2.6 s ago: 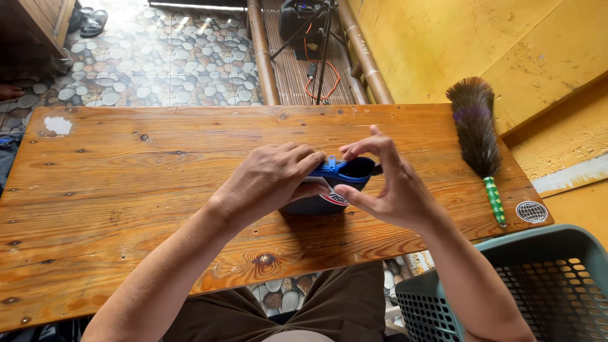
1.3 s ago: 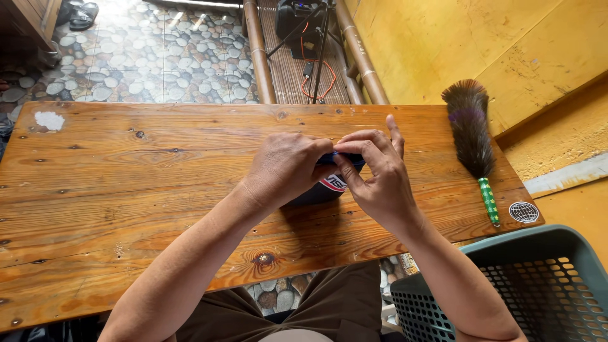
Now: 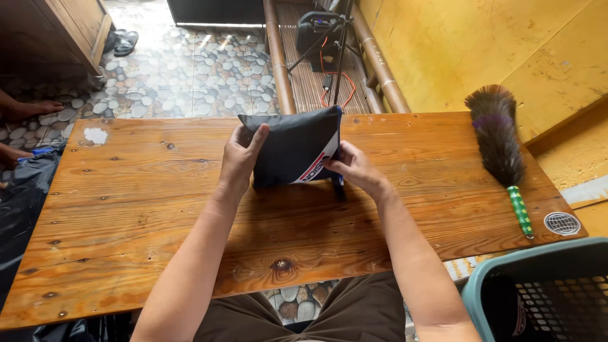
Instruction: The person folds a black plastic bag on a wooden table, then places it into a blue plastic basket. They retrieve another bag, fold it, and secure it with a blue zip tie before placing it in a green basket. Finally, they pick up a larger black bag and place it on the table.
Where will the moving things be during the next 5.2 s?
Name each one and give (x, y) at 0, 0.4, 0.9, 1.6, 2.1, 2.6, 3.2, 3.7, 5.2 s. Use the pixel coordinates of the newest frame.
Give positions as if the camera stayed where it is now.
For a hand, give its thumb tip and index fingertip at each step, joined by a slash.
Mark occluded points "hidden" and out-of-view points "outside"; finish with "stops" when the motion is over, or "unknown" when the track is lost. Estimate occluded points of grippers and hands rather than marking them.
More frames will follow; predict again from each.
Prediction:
black zip pouch with VISION label: (293, 147) (305, 161) (307, 161) (307, 161) (306, 163) (304, 164) (289, 158) (292, 157) (329, 163)
feather duster with green handle: (500, 150) (500, 150) (500, 150) (500, 150) (500, 150) (500, 150) (500, 150) (468, 141) (417, 138)
left hand: (266, 123)/(260, 123) (280, 140)/(270, 143) (271, 134)/(270, 146) (281, 135)/(278, 144) (285, 138)/(279, 140) (292, 139)/(282, 144) (255, 134)/(256, 145) (253, 134)/(261, 138) (296, 181)/(307, 152)
right hand: (317, 158)/(323, 147) (327, 143)/(330, 145) (324, 146)/(330, 147) (326, 145)/(332, 149) (329, 145)/(333, 148) (331, 145)/(351, 130) (422, 136)/(441, 122) (455, 169)/(470, 173) (447, 203)/(439, 195)

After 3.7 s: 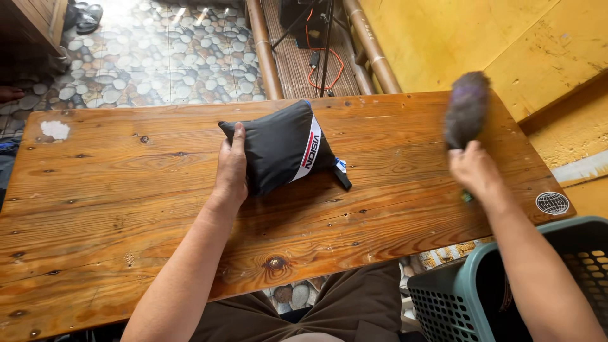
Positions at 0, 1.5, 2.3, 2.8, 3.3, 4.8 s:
black zip pouch with VISION label: (282, 147) (320, 155) (335, 162) (316, 140) (266, 135) (286, 150)
feather duster with green handle: (466, 123) (418, 125) (396, 151) (476, 123) (479, 137) (479, 137)
left hand: (239, 123)/(248, 127) (288, 174)/(299, 143) (299, 182)/(326, 178) (293, 166)/(290, 129) (233, 122)/(235, 119) (267, 126)/(253, 129)
right hand: (451, 153)/(466, 156) (448, 193)/(439, 183) (438, 199)/(435, 181) (469, 160)/(491, 146) (296, 136)/(300, 124) (309, 123)/(311, 124)

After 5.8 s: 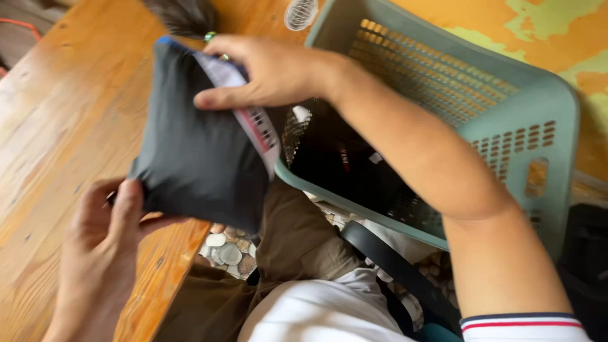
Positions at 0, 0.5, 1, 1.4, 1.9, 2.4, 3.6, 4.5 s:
black zip pouch with VISION label: (204, 143) (421, 99) (437, 179) (423, 190) (416, 200) (433, 196) hidden hidden
left hand: (126, 187)/(137, 188) (362, 132)/(348, 131) (395, 186)/(381, 173) (395, 195)/(383, 177) (395, 187)/(387, 170) (354, 156)/(352, 144) outside outside
right hand: (198, 104)/(199, 68) (419, 91)/(406, 67) (440, 169)/(425, 145) (415, 179)/(416, 161) (396, 174)/(411, 157) (368, 97)/(380, 91) outside outside

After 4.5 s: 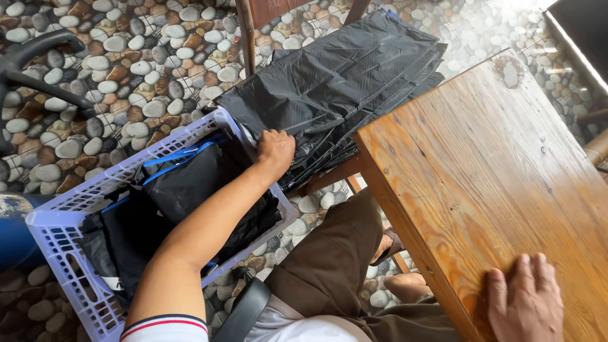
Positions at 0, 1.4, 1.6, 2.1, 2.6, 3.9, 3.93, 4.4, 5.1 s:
long black plastic cover with silver stripe: (328, 85) (334, 87) (335, 84) (339, 78) (348, 78) (305, 95) (300, 97) (251, 129) (186, 152)
left hand: (285, 147)/(287, 144) (252, 91)/(242, 87) (264, 76)/(257, 74) (251, 48)/(260, 69) (295, 113)/(274, 109) (239, 114)/(226, 109) (236, 116)/(222, 111) (179, 140)/(170, 140) (98, 167)/(77, 142)
right hand: (491, 274)/(521, 255) (298, 155)/(299, 161) (302, 153)/(302, 159) (305, 152)/(305, 159) (306, 152)/(306, 158) (322, 130)/(319, 153) (323, 130)/(317, 152) (306, 144)/(308, 148) (304, 133)/(309, 138)

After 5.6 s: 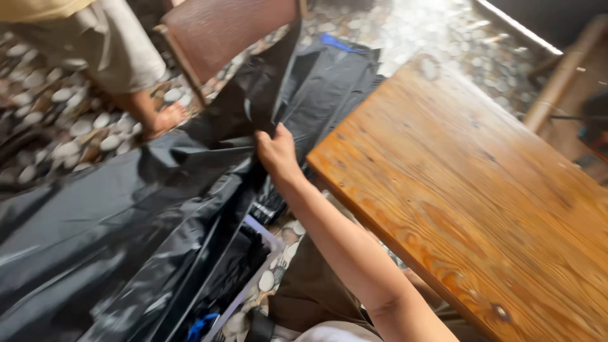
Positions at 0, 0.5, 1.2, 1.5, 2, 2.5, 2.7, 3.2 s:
long black plastic cover with silver stripe: (143, 219) (393, 178) outside (591, 238) (592, 249) (597, 253) (590, 251) (540, 233)
right hand: (257, 132)/(256, 125) (528, 208)/(533, 215) outside (545, 283)/(578, 248) (580, 303)/(587, 266) (547, 324)/(574, 285) (552, 332)/(573, 294) outside

